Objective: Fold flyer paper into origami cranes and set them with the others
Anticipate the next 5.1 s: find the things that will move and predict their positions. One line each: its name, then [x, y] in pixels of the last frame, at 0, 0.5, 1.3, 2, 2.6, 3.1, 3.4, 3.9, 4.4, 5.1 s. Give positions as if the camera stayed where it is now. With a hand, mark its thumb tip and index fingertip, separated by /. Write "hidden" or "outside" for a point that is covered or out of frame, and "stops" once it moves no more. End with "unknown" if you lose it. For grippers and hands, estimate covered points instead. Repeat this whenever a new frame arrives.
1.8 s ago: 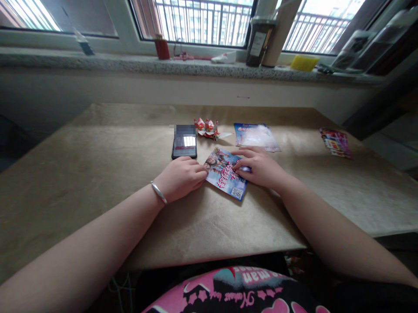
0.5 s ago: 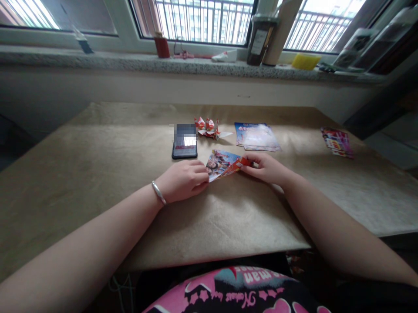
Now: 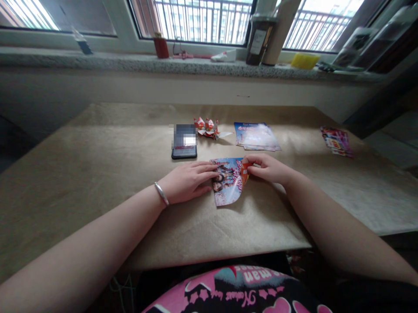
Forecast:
colorful square flyer sheet: [229, 180] [227, 180] [224, 183] [222, 183] [221, 183] [220, 181] [220, 182] [220, 182] [220, 182] [220, 178]
left hand: [211, 188]/[220, 177] [211, 188]/[221, 177] [213, 183]/[225, 177] [210, 180]/[214, 174] [212, 178]/[216, 170] [211, 177]/[215, 170] [210, 178]/[215, 170] [211, 177]/[214, 170] [216, 178]/[217, 168] [218, 181]/[216, 168]
right hand: [248, 171]/[245, 173] [237, 167]/[233, 167] [231, 172]/[226, 173] [229, 173]/[218, 169] [226, 170]/[216, 165] [225, 169]/[214, 163] [225, 169]/[214, 163] [223, 170]/[213, 164] [222, 170]/[217, 169] [228, 175]/[228, 177]

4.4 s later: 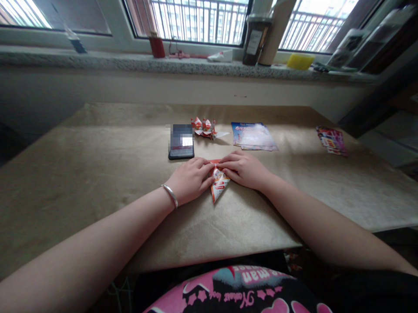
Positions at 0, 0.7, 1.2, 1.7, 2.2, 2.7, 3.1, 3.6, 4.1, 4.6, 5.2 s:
colorful square flyer sheet: [219, 182] [220, 178] [220, 178] [222, 177] [222, 176] [222, 176] [222, 175] [223, 173] stops
left hand: [216, 178]/[217, 168] [218, 181]/[216, 168] [217, 182]/[215, 168] [218, 182]/[216, 167] [218, 184]/[215, 167] [217, 183]/[219, 168] [217, 181]/[219, 169] [218, 184]/[229, 178] [219, 186]/[231, 181] stops
right hand: [222, 170]/[217, 169] [228, 175]/[228, 176] [234, 178]/[232, 181] [237, 179]/[233, 182] [239, 179]/[233, 181] [236, 180]/[229, 179] [237, 179]/[234, 183] [237, 179]/[235, 183] [237, 179]/[235, 182] [240, 175]/[238, 177] [243, 170]/[241, 171]

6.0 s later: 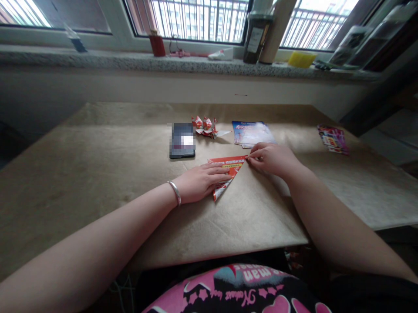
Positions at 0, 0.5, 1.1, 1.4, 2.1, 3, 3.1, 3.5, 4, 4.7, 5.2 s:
colorful square flyer sheet: [228, 171] [228, 170] [225, 174] [223, 167] [225, 164] [221, 162] stops
left hand: [220, 184]/[232, 179] [219, 184]/[232, 180] [221, 182]/[232, 180] [223, 196]/[231, 185] [218, 187]/[232, 184] [211, 176]/[221, 175] [211, 177]/[221, 175] [214, 175]/[222, 173] [211, 174]/[217, 174] [208, 174]/[212, 175] [201, 174]/[207, 176]
right hand: [250, 159]/[249, 162] [254, 154]/[254, 157] [235, 173]/[232, 173] [237, 170]/[234, 170] [241, 167]/[241, 166] [232, 173]/[225, 176] stops

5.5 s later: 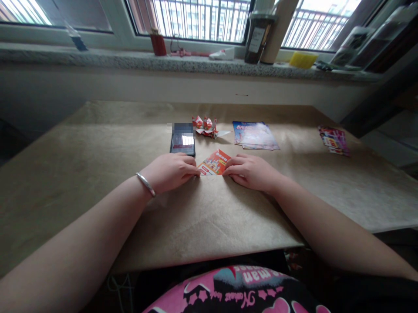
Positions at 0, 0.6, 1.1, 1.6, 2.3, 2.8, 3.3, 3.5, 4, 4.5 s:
left hand: [194, 173]/[200, 176] [187, 171]/[195, 178] [182, 171]/[191, 180] [180, 171]/[187, 179] [201, 177]/[207, 177] [195, 176]/[196, 180] [205, 180]/[214, 176] [205, 180]/[215, 178] [201, 179]/[208, 180] [204, 179]/[214, 174]
right hand: [231, 174]/[224, 177] [231, 174]/[224, 177] [232, 174]/[225, 177] [232, 175]/[226, 178] [234, 173]/[228, 177] [249, 172]/[245, 177] [233, 174]/[226, 177] [226, 175]/[216, 178] [234, 177]/[226, 181] [229, 171]/[218, 173]

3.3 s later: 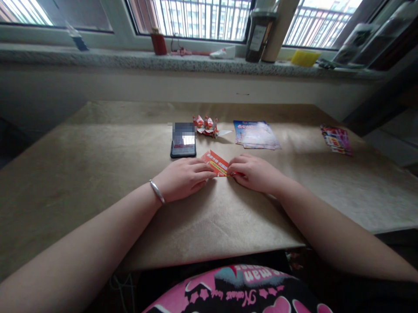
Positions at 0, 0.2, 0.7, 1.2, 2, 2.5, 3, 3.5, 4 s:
left hand: [207, 180]/[216, 177] [208, 180]/[217, 179] [203, 179]/[211, 180] [206, 179]/[216, 174] [207, 180]/[215, 174] [201, 178]/[207, 177] [202, 174]/[205, 176] [203, 172]/[209, 160] [202, 174]/[205, 158]
right hand: [236, 174]/[228, 177] [228, 176]/[218, 178] [236, 177]/[229, 181] [231, 171]/[220, 173] [242, 169]/[236, 174] [252, 167]/[247, 173] [236, 167]/[232, 162] [233, 173]/[228, 161] [235, 170]/[230, 161]

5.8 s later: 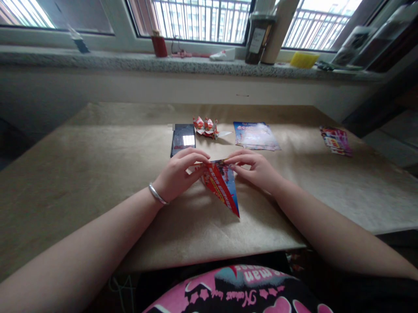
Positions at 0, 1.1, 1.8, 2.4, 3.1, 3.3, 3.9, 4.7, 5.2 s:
colorful square flyer sheet: [221, 183] [227, 174] [222, 167] [218, 164] [216, 162] [216, 163] [219, 162] [220, 171] [218, 174]
left hand: [207, 167]/[209, 166] [201, 175]/[202, 175] [195, 173]/[192, 174] [196, 175]/[193, 176] [198, 171]/[194, 168] [198, 172]/[194, 167] [195, 171]/[195, 166] [202, 175]/[203, 178] [199, 179]/[206, 180]
right hand: [230, 167]/[223, 166] [248, 160]/[242, 162] [247, 166]/[242, 168] [246, 174]/[239, 174] [238, 168]/[239, 166] [238, 168]/[238, 165] [241, 166]/[241, 166] [243, 180]/[240, 180] [239, 183]/[236, 182]

